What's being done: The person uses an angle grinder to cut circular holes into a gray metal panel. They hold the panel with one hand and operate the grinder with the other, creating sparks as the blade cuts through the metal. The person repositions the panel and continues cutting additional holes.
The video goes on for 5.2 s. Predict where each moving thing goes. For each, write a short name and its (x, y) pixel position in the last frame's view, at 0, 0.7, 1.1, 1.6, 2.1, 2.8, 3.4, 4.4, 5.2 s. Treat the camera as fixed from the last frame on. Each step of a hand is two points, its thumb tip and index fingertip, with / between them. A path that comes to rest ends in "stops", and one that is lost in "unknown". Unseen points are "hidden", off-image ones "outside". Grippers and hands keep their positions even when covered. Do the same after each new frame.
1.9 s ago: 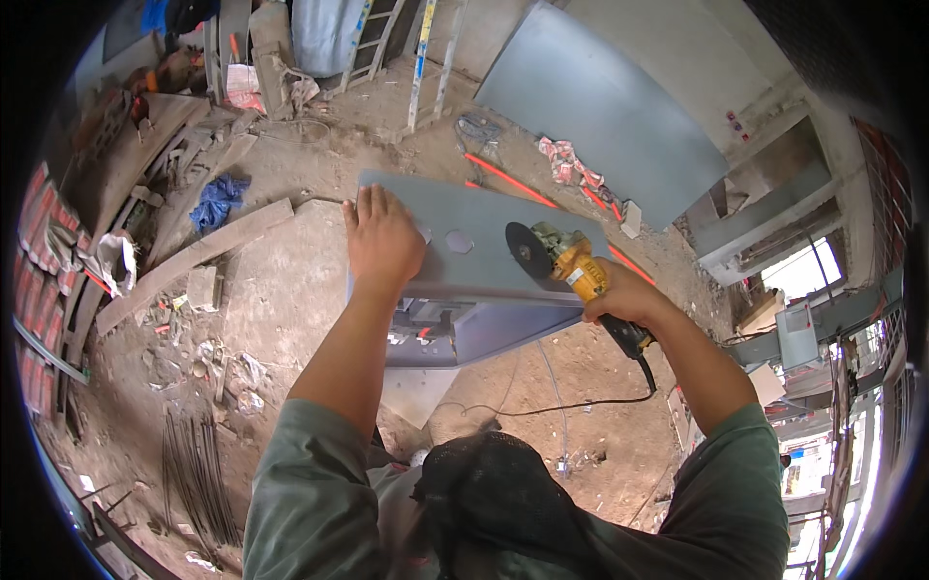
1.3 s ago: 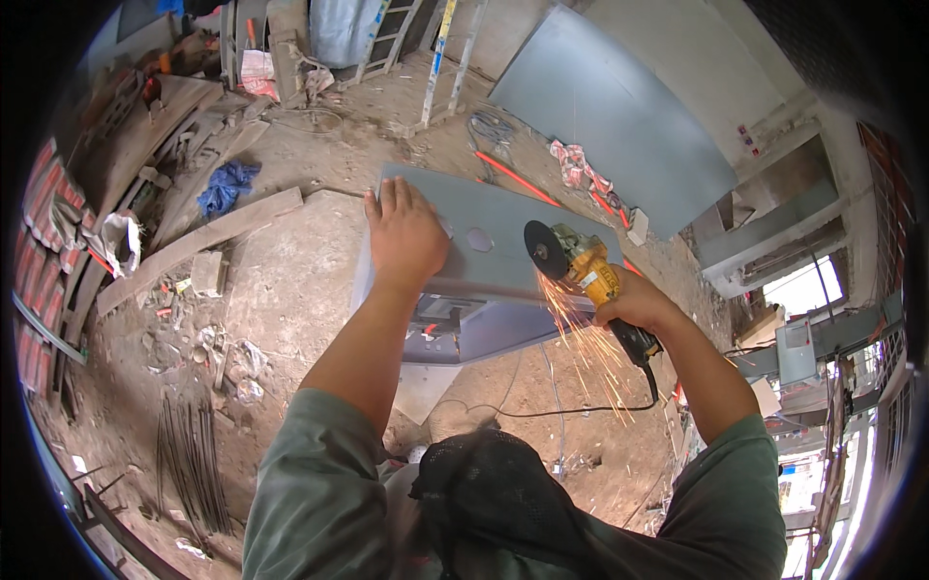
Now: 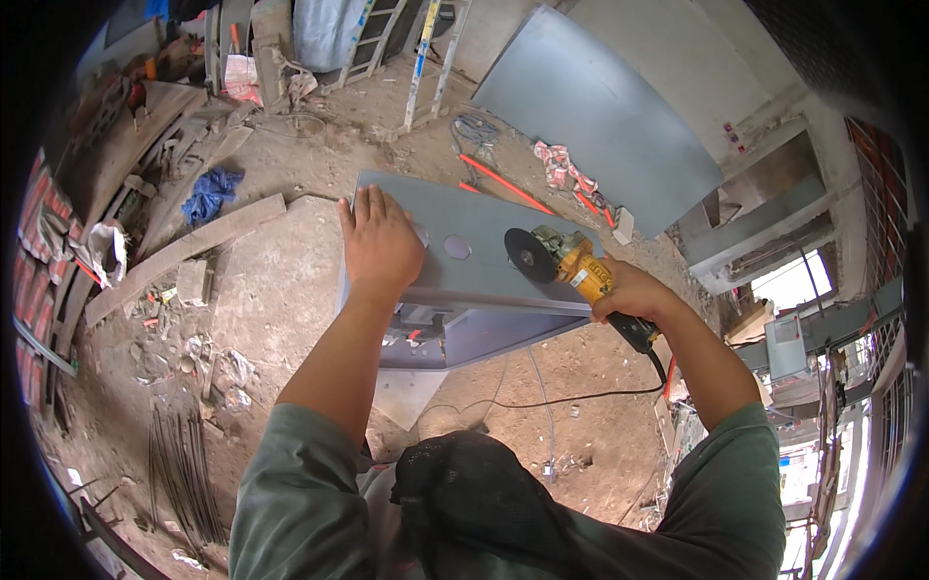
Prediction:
yellow angle grinder: (586, 275) (584, 278) (583, 277) (599, 266) (593, 269) (591, 266) (601, 260) (596, 258) (610, 249)
right hand: (595, 318)/(587, 288) (593, 320)/(582, 291) (594, 318)/(583, 290) (611, 308)/(600, 275) (607, 309)/(595, 277) (607, 304)/(596, 271) (619, 295)/(601, 260) (616, 293)/(595, 256) (628, 285)/(614, 244)

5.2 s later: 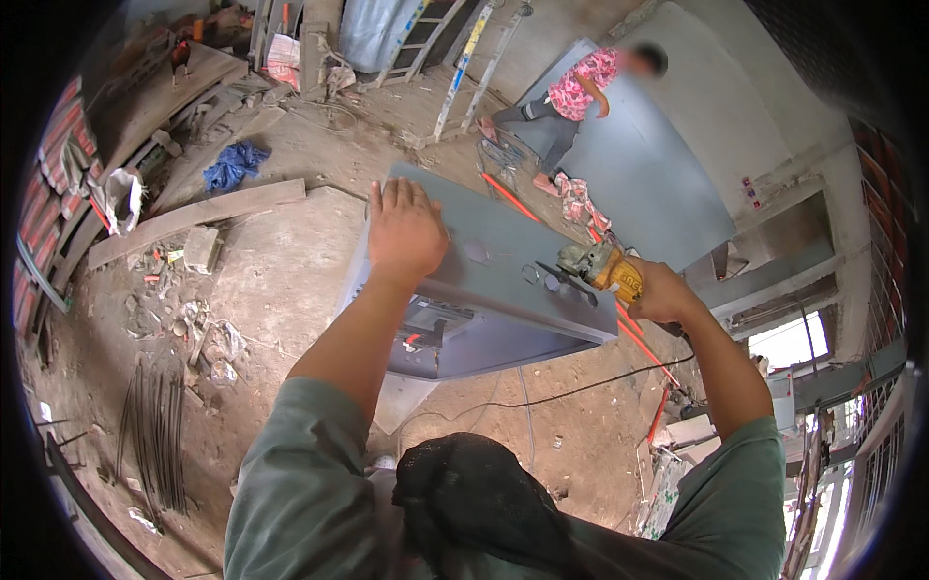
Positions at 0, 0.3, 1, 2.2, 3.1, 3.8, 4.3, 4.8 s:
yellow angle grinder: (620, 275) (618, 291) (606, 298) (607, 294) (645, 296) (601, 337) (586, 349) (583, 352)
gray metal panel box with holes: (486, 271) (493, 271) (499, 263) (499, 263) (506, 267) (504, 264) (502, 248) (499, 242)
left hand: (433, 203)/(411, 182) (432, 208)/(411, 185) (432, 213)/(412, 190) (432, 217)/(413, 194) (431, 216)/(413, 195) (428, 232)/(429, 193) (426, 231)/(429, 198) (427, 235)/(429, 202)
right hand: (633, 313)/(624, 272) (637, 323)/(628, 282) (630, 325)/(618, 286) (632, 316)/(617, 279) (634, 328)/(635, 294) (589, 365)/(590, 344) (570, 368)/(574, 359) (566, 371)/(571, 363)

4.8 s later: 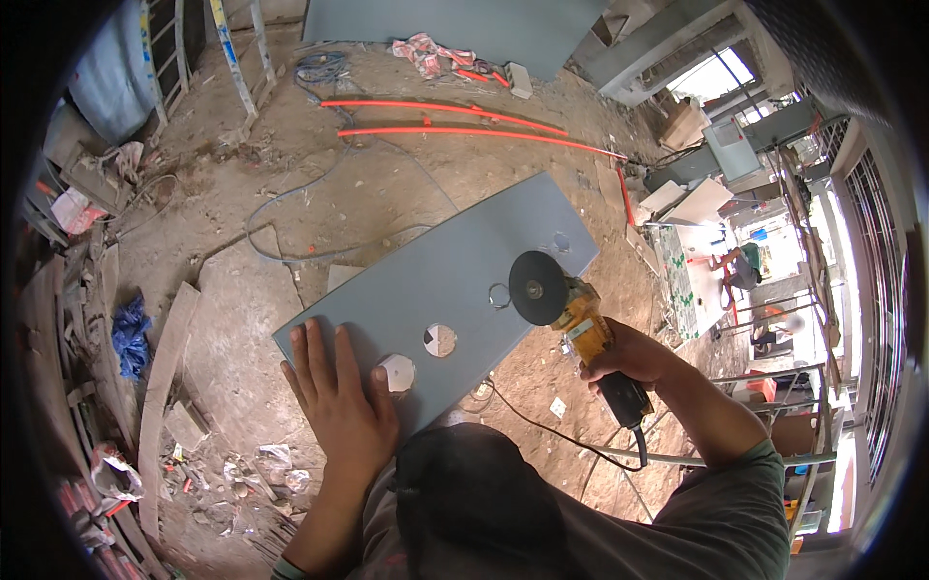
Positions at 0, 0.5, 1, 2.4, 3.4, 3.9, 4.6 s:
yellow angle grinder: (588, 333) (586, 331) (587, 324) (588, 295) (576, 253) (575, 254) (570, 245)
left hand: (376, 372)/(339, 331) (375, 372)/(340, 330) (374, 373)/(339, 330) (371, 368)/(334, 328) (338, 351)/(291, 325) unknown
right hand: (587, 375)/(580, 343) (584, 373)/(579, 345) (587, 369)/(578, 337) (602, 338)/(585, 299) (600, 293)/(571, 261) (601, 294)/(571, 264) (593, 280)/(567, 252)

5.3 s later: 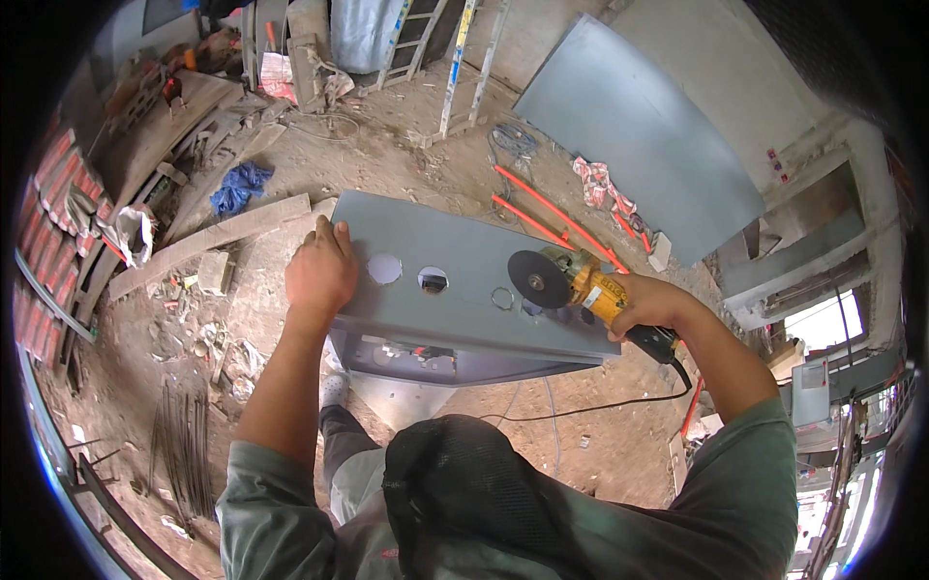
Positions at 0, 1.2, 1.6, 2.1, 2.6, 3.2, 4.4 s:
yellow angle grinder: (601, 294) (595, 286) (602, 266) (591, 272) (591, 269) (628, 318) (710, 305)
left hand: (342, 225)/(320, 220) (345, 221)/(325, 223) (336, 223)/(322, 233) (334, 222)/(322, 235) (335, 220)/(322, 231) (334, 225)/(320, 237) (321, 216)/(299, 235)
right hand: (615, 339)/(598, 310) (612, 322)/(596, 295) (618, 307)/(600, 276) (617, 312)/(593, 280) (615, 306)/(593, 271) (623, 358)/(613, 310) (702, 316)/(699, 284)

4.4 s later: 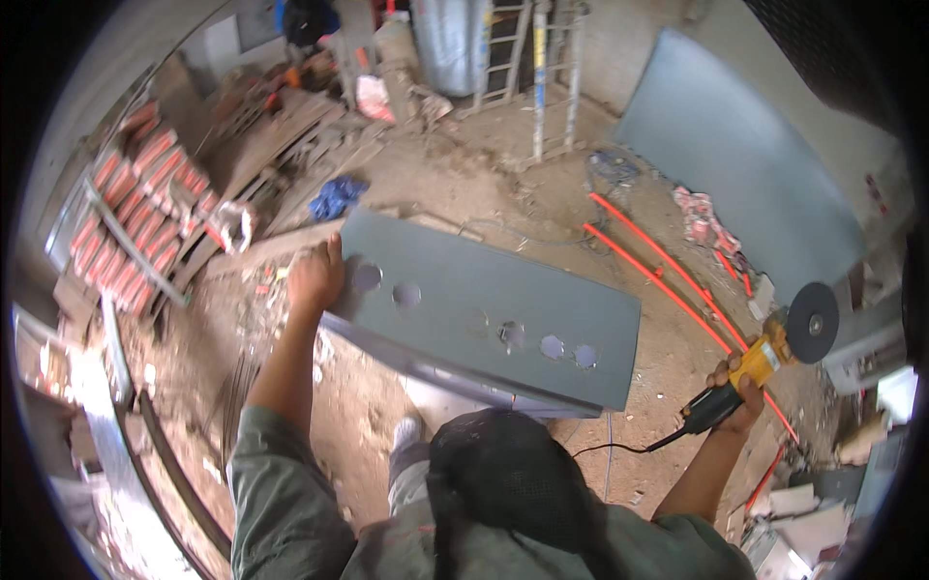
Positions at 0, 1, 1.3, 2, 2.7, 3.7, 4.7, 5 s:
yellow angle grinder: (758, 361) (622, 238) (648, 223) (664, 312) (564, 165) (526, 236) (519, 230) (517, 223)
gray metal panel box with holes: (479, 315) (462, 325) stops
left hand: (334, 235)/(326, 250) (392, 447)/(372, 439) (383, 457)/(376, 449) (373, 487)/(376, 483) (507, 472)/(503, 393) (581, 382)/(575, 374) (582, 372)/(570, 369) (579, 368)/(568, 366)
right hand: (742, 375)/(749, 332) (620, 275)/(611, 247) (643, 257)/(633, 219) (659, 354)/(652, 305) (561, 224)/(534, 171) (566, 258)/(536, 238) (565, 247)/(537, 238) (559, 245)/(526, 230)

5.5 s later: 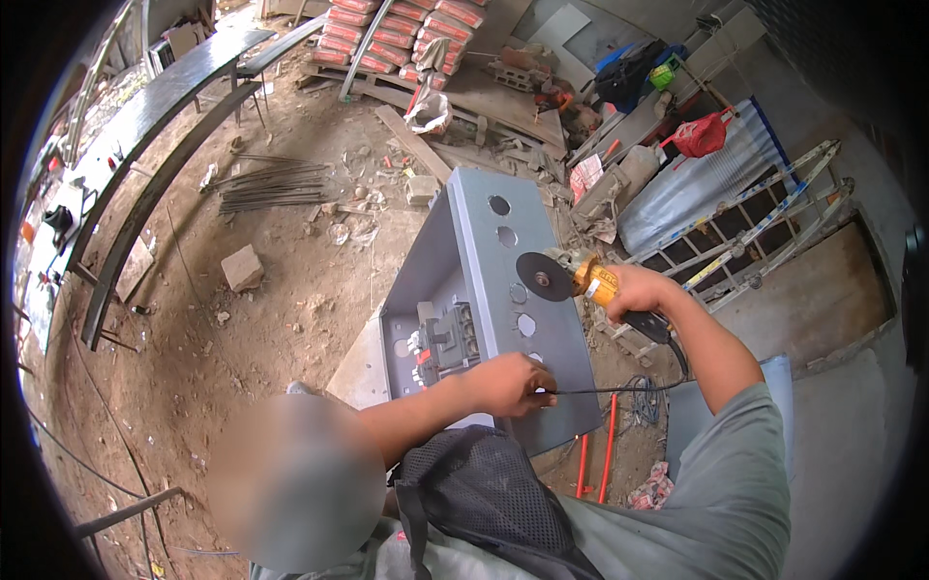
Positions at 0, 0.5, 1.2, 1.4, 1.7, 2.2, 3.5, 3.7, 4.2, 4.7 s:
yellow angle grinder: (599, 287) (598, 283) (605, 287) (632, 319) (668, 387) (617, 375) (521, 350) (501, 349) stops
left hand: (549, 402)/(543, 394) (550, 403)/(546, 395) (542, 403)/(542, 395) (506, 400)/(515, 390) (432, 363)/(432, 357) (364, 247)/(380, 242) (443, 389)/(456, 397) (433, 387)/(446, 402) (433, 380)/(442, 398) (435, 388)/(440, 406)
right hand: (611, 321)/(603, 297) (611, 315)/(603, 293) (614, 318)/(610, 294) (625, 347)/(620, 320) (653, 412)/(650, 372) (589, 380)/(616, 353) (493, 313)/(517, 340) (479, 319)/(495, 348) (472, 323)/(488, 352) (471, 320)/(489, 346)

